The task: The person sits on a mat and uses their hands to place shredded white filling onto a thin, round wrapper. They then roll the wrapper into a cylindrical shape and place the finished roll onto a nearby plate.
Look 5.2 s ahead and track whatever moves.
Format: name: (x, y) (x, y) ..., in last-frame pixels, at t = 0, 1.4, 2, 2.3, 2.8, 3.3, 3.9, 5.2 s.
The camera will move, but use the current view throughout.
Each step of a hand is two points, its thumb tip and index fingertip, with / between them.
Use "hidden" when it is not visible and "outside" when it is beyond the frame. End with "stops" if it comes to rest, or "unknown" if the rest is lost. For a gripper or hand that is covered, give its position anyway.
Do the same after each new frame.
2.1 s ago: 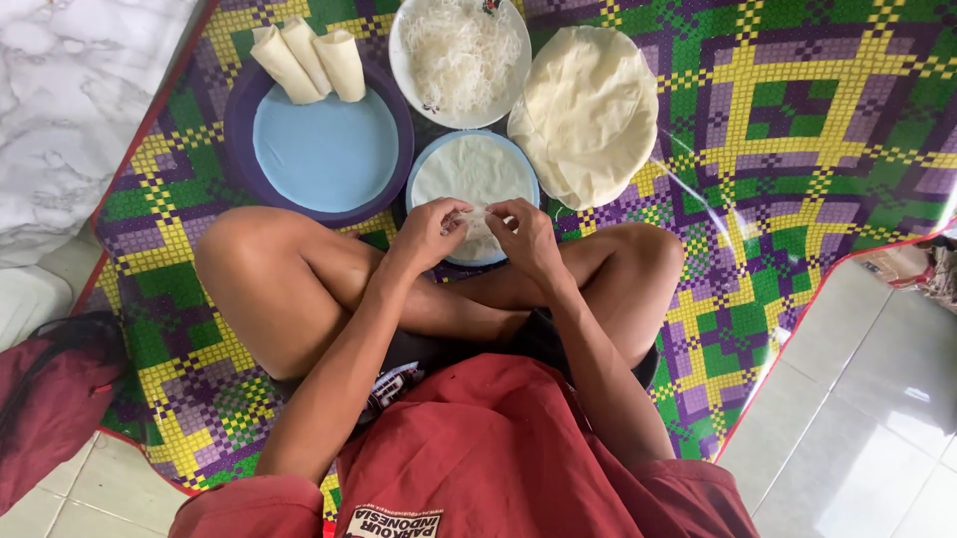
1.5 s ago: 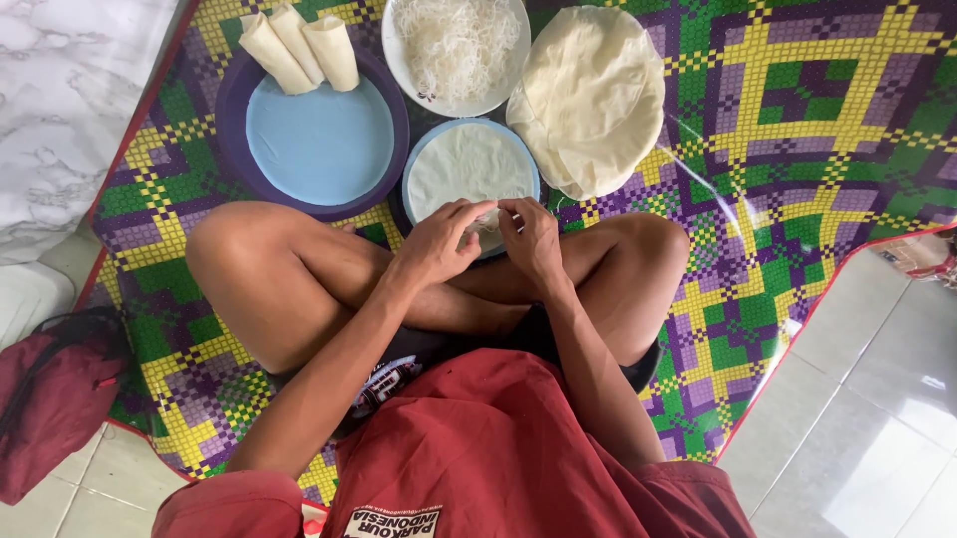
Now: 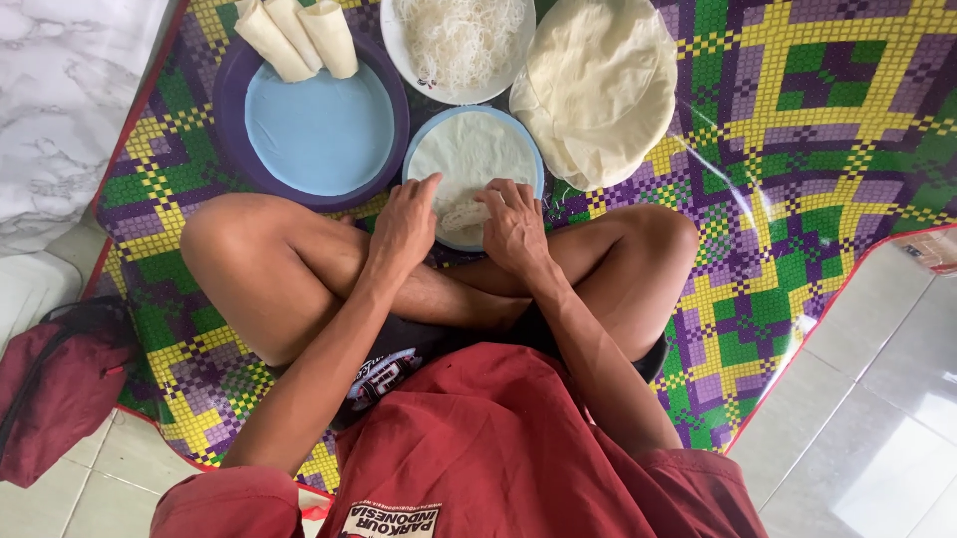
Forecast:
left hand: (430, 211)/(439, 176) (437, 205)/(433, 212) (441, 205)/(433, 211) (458, 206)/(455, 207) (456, 223)/(449, 199) (456, 220)/(453, 203) (459, 225)/(450, 195) (447, 225)/(444, 194)
right hand: (493, 224)/(479, 204) (470, 228)/(473, 212) (476, 231)/(479, 198) (489, 226)/(490, 191) (479, 229)/(480, 189) (482, 219)/(478, 201) (479, 230)/(489, 186) (500, 224)/(490, 190)

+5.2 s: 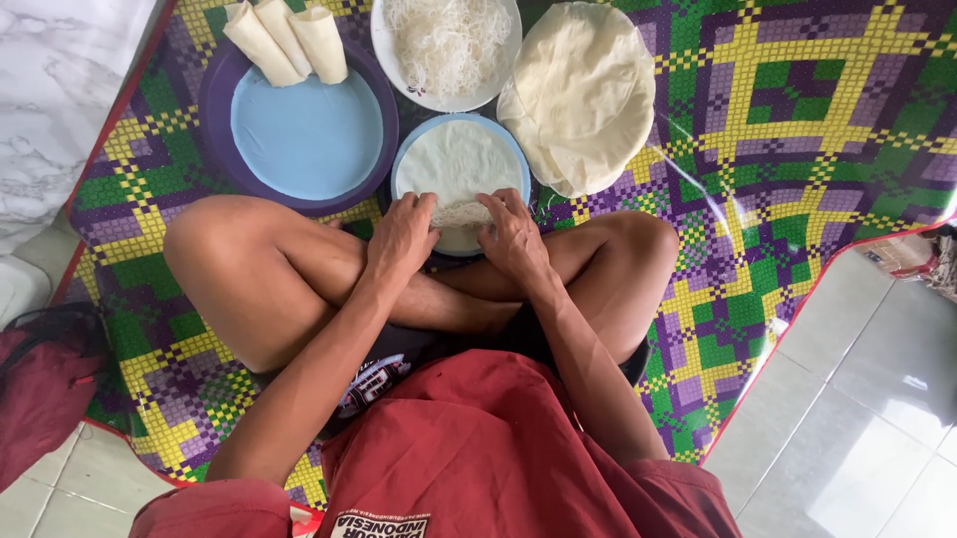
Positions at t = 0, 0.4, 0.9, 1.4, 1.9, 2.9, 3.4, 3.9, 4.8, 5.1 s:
left hand: (437, 230)/(434, 200) (429, 218)/(435, 192) (425, 208)/(431, 188) (435, 202)/(443, 188) (451, 202)/(454, 197) (437, 203)/(443, 201) (439, 199)/(444, 191) (437, 196)/(442, 184) (411, 108)/(416, 89) (409, 90)/(413, 71)
right hand: (489, 229)/(479, 195) (503, 219)/(487, 190) (499, 210)/(484, 190) (485, 199)/(481, 195) (481, 192)/(472, 176) (491, 197)/(476, 181) (491, 196)/(470, 177) (482, 186)/(462, 168) (455, 114)/(463, 106) (437, 82)/(451, 83)

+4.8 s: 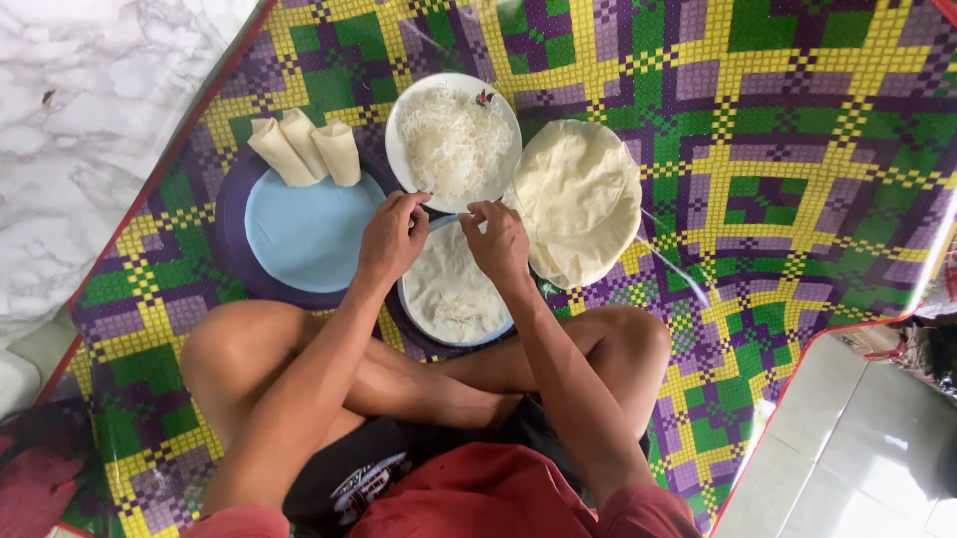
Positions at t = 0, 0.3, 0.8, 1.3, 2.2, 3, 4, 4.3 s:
pinch of shredded white filling: hidden hidden (454, 179) (457, 182) (463, 269) (483, 314) hidden hidden
left hand: (422, 216)/(428, 199) (422, 199)/(426, 183) (426, 193)/(429, 178) (428, 196)/(431, 180) (412, 256)/(417, 233) (468, 289)/(485, 269) (458, 294)/(471, 281) (464, 297)/(478, 283)
right hand: (462, 218)/(470, 211) (446, 189)/(458, 190) (481, 173)/(476, 171) (482, 171)/(479, 168) (499, 273)/(499, 271) (493, 317)/(494, 318) (496, 309)/(488, 301) (492, 311)/(492, 296)

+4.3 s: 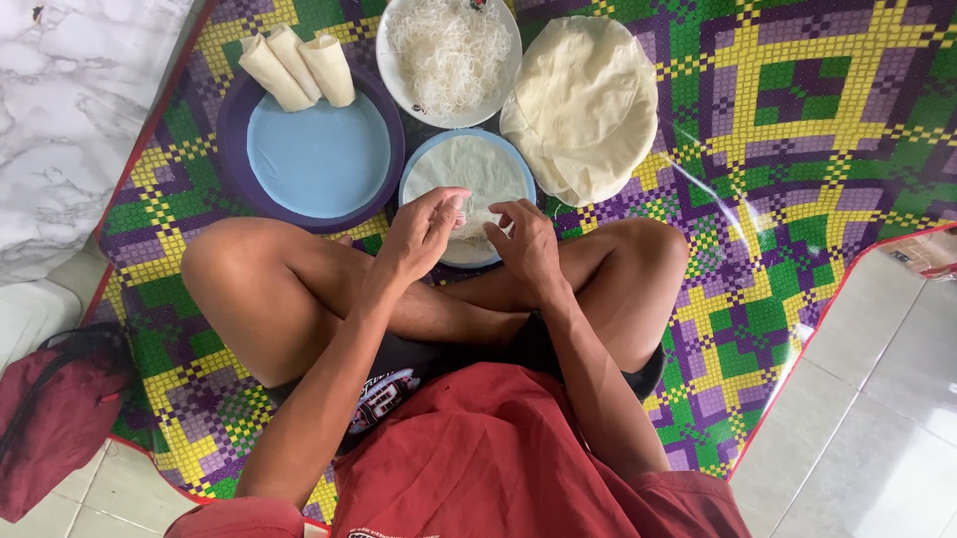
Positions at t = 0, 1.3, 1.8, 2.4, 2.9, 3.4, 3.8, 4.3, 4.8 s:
left hand: (455, 196)/(472, 187) (436, 210)/(441, 203) (447, 238)/(435, 213) (456, 238)/(457, 217) (461, 239)/(458, 227) (464, 239)/(454, 224) (462, 233)/(450, 235) (455, 241)/(451, 229) (457, 247)/(454, 236)
right hand: (494, 225)/(493, 209) (474, 233)/(467, 224) (481, 243)/(479, 208) (484, 244)/(474, 220) (482, 239)/(476, 229) (482, 239)/(474, 221) (482, 225)/(488, 223) (486, 240)/(481, 222) (482, 250)/(473, 231)

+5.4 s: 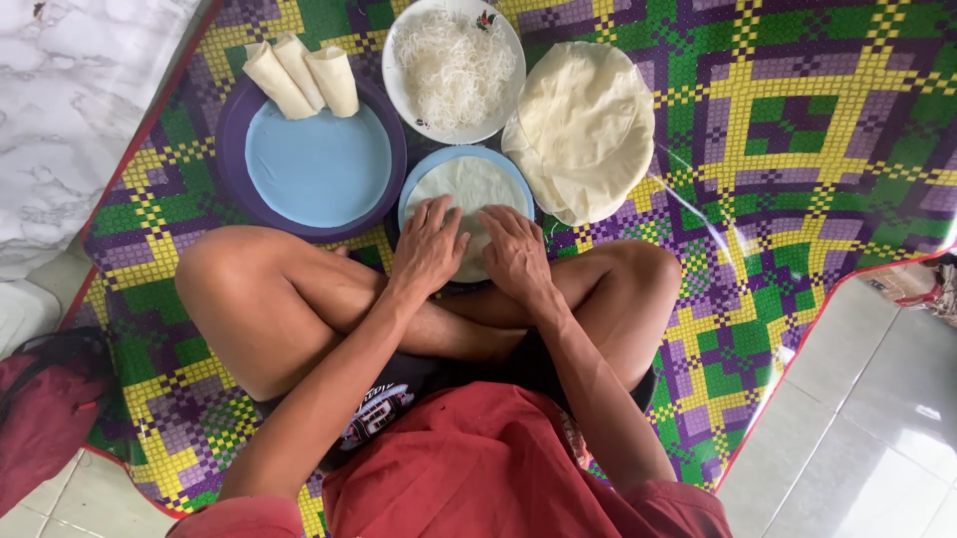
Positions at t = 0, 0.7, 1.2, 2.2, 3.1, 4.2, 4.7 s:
left hand: (467, 230)/(457, 211) (457, 249)/(453, 234) (447, 250)/(451, 232) (453, 250)/(459, 230) (440, 236)/(446, 207) (458, 247)/(459, 223) (454, 252)/(453, 239)
right hand: (496, 244)/(479, 214) (480, 256)/(479, 239) (483, 255)/(474, 228) (490, 252)/(480, 233) (501, 244)/(487, 223) (478, 255)/(477, 232) (485, 251)/(478, 232)

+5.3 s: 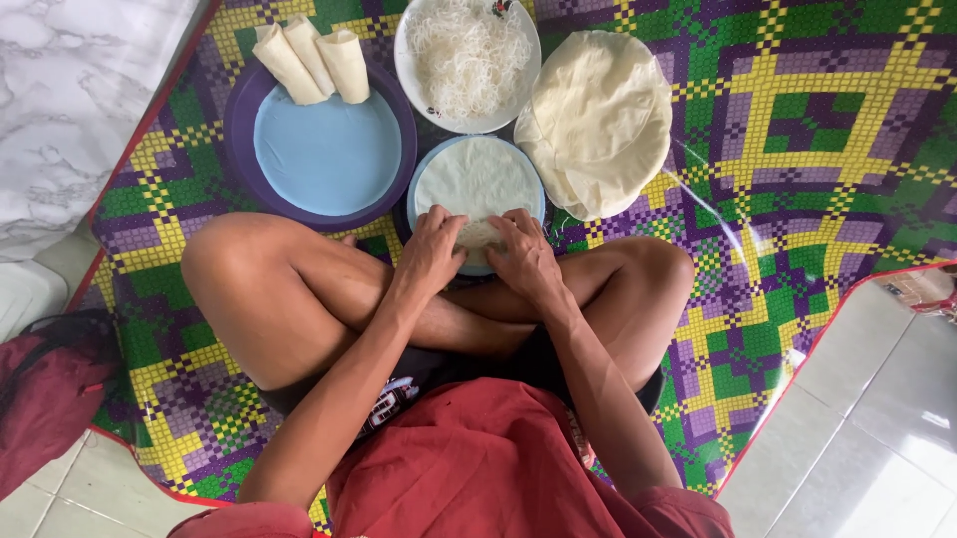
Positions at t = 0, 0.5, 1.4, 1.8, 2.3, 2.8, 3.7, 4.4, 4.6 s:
left hand: (461, 246)/(461, 226) (461, 239)/(461, 221) (469, 226)/(471, 222) (457, 202)/(463, 187) (433, 132)/(436, 116) (422, 98)/(428, 86) (433, 98)/(436, 84) stops
right hand: (492, 247)/(490, 221) (498, 237)/(495, 216) (494, 229)/(493, 230) (508, 215)/(500, 222) (466, 154)/(470, 143) (457, 99)/(458, 109) (468, 82)/(463, 83) (459, 96)/(467, 101) (444, 119)/(463, 119)

